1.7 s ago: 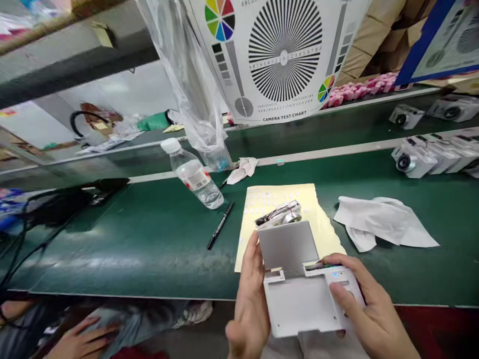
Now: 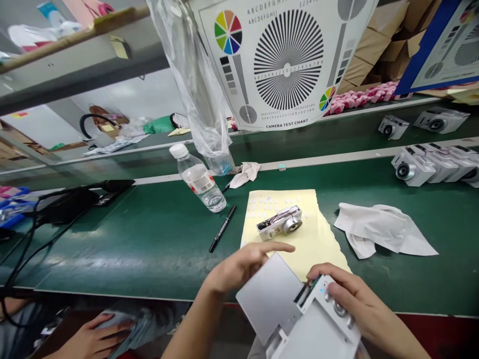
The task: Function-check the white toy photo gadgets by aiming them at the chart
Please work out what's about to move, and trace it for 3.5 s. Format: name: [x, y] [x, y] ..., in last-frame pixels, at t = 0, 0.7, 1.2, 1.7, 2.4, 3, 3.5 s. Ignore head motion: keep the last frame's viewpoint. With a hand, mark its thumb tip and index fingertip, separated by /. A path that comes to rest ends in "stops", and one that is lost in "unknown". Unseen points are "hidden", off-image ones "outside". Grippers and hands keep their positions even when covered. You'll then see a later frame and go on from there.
white toy camera with flip screen: [311, 324] [388, 260] [376, 270] [305, 291] [332, 256] hidden hidden
left hand: [272, 257]/[296, 255] [308, 295]/[313, 280] [261, 264]/[277, 244] [257, 284]/[270, 254] [307, 275]/[294, 226] unknown
right hand: [322, 281]/[307, 283] [358, 270]/[306, 252] [343, 235]/[305, 246] [320, 249]/[306, 249] [381, 236]/[352, 223] unknown

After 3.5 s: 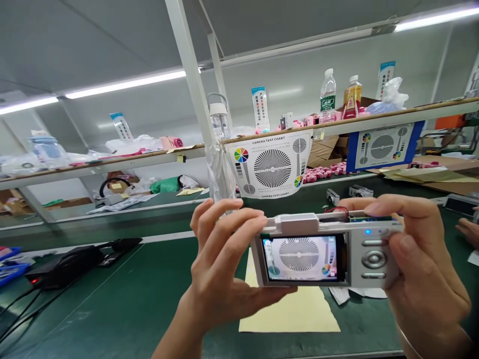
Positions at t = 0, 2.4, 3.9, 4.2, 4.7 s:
white toy camera with flip screen: [326, 254] hidden [368, 273] [294, 218] [280, 212]

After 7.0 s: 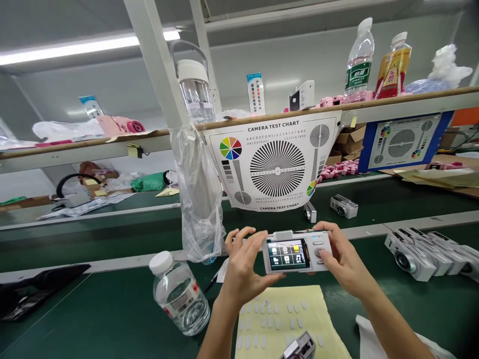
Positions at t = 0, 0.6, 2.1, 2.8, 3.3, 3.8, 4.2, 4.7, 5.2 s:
left hand: [282, 264]/[269, 235] [288, 270]/[270, 237] [287, 265]/[271, 237] [290, 269]/[274, 238] [291, 273]/[273, 239] stops

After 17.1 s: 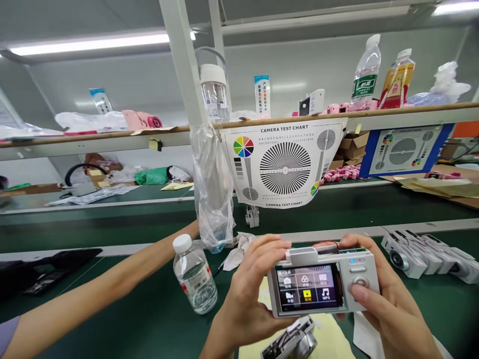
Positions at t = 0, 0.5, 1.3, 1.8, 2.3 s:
white toy camera with flip screen: [323, 284] [321, 278] [314, 268] [312, 265] [309, 261]
left hand: [310, 316]/[291, 254] [308, 307]/[291, 248] [298, 287]/[289, 245] [297, 281]/[289, 243] [294, 275]/[286, 238]
right hand: [349, 274]/[342, 244] [343, 266]/[338, 240] [336, 265]/[332, 240] [334, 260]/[329, 234] [326, 254]/[323, 231]

